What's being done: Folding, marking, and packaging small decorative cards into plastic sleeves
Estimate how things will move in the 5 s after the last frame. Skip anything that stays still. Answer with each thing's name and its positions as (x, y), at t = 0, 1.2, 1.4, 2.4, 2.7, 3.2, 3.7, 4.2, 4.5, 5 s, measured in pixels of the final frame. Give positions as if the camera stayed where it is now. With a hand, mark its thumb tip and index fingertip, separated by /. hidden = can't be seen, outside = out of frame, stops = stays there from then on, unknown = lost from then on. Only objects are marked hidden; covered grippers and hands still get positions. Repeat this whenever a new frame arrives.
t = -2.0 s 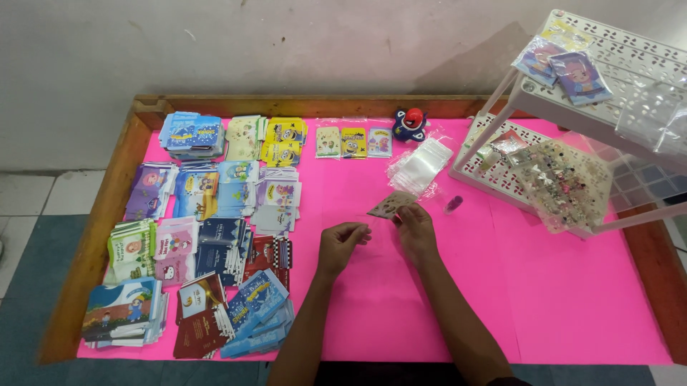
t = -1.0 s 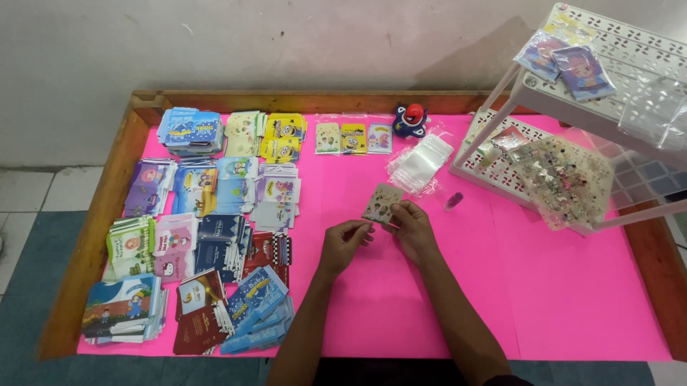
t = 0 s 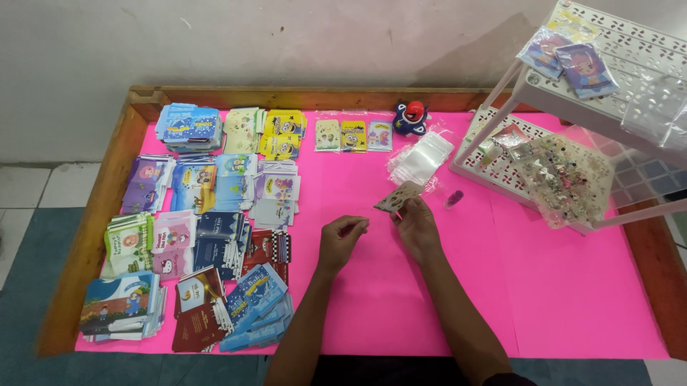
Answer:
cream patterned card: (398, 197) (377, 217) (371, 229) (363, 217) (367, 195) (329, 132) stops
left hand: (366, 223)/(368, 222) (369, 228)/(373, 225) (367, 226)/(371, 222) (355, 217)/(356, 212) (344, 212)/(343, 201) (349, 214)/(344, 200) (352, 213)/(350, 203) (356, 213)/(356, 204) (365, 220)/(366, 210) (365, 221)/(367, 216)
right hand: (409, 201)/(413, 201) (386, 211)/(386, 194) (379, 216)/(376, 209) (375, 224)/(376, 215) (380, 205)/(386, 196) (339, 146)/(339, 137) (326, 153)/(321, 142) (378, 219)/(372, 211) (375, 221)/(370, 214) (375, 226)/(369, 218)

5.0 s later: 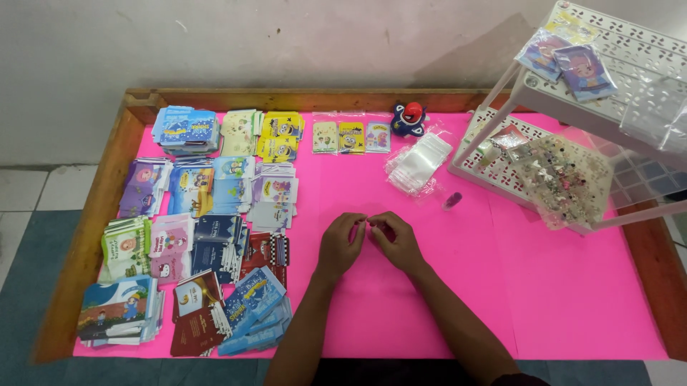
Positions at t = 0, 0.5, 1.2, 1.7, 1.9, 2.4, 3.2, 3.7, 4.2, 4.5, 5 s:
lilac cartoon card with white back: (272, 203) (272, 203) (277, 192) (281, 177) (348, 200) (373, 224) (369, 211) stops
left hand: (363, 223)/(366, 218) (357, 217)/(358, 208) (291, 187)/(275, 182) (272, 175)/(275, 168) (330, 193)/(335, 188) (351, 214)/(346, 201) (362, 223)/(358, 220) (365, 237)/(364, 233) (358, 235)/(360, 230) (355, 237)/(359, 230) (368, 233)/(360, 229)
right hand: (373, 228)/(368, 220) (373, 229)/(369, 221) (373, 229)/(368, 223) (374, 228)/(370, 220) (374, 234)/(374, 207) (397, 216)/(386, 209) (370, 239)/(370, 235) (371, 236)/(372, 229) (377, 236)/(375, 223) (381, 236)/(377, 223) (392, 232)/(389, 221)

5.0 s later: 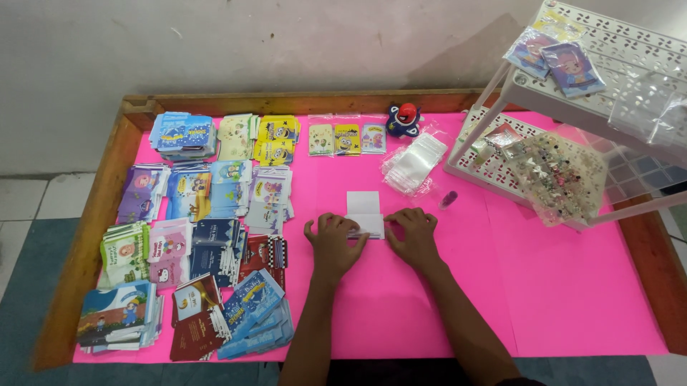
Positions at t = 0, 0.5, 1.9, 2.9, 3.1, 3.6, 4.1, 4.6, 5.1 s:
lilac cartoon card with white back: (365, 214) (364, 213) (365, 214) (363, 214) (362, 214) (357, 220) (366, 229) (361, 226) (356, 224)
purple glue tape roller: (449, 198) (449, 198) (449, 198) (449, 198) (449, 198) (449, 198) (449, 198) (414, 206) (387, 229)
left hand: (364, 234)/(357, 230) (365, 236)/(358, 230) (367, 236)/(365, 235) (368, 236)/(365, 232) (363, 231)/(361, 221) (347, 225)/(338, 199) (356, 231)/(346, 203) (348, 223)/(345, 214) (344, 223)/(340, 218)
right hand: (389, 233)/(386, 221) (381, 233)/(382, 225) (380, 241)/(378, 214) (382, 238)/(379, 218) (381, 239)/(379, 218) (382, 241)/(373, 220) (441, 207)/(477, 197) (408, 211)/(414, 194) (381, 231)/(381, 222)

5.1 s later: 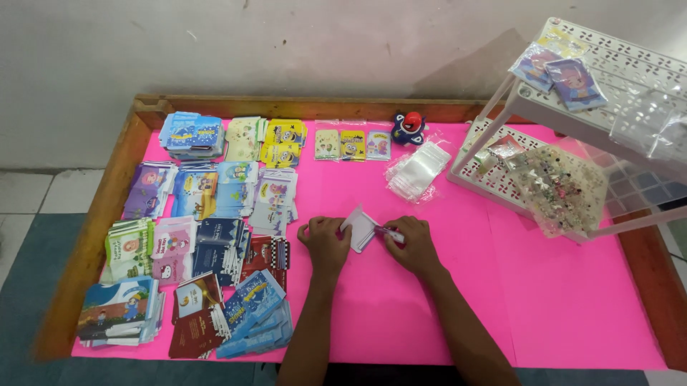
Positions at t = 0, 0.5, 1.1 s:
purple glue tape roller: (391, 234) (379, 248) (377, 251)
right hand: (384, 236)/(385, 227) (373, 250)/(374, 240) (370, 253)/(371, 244)

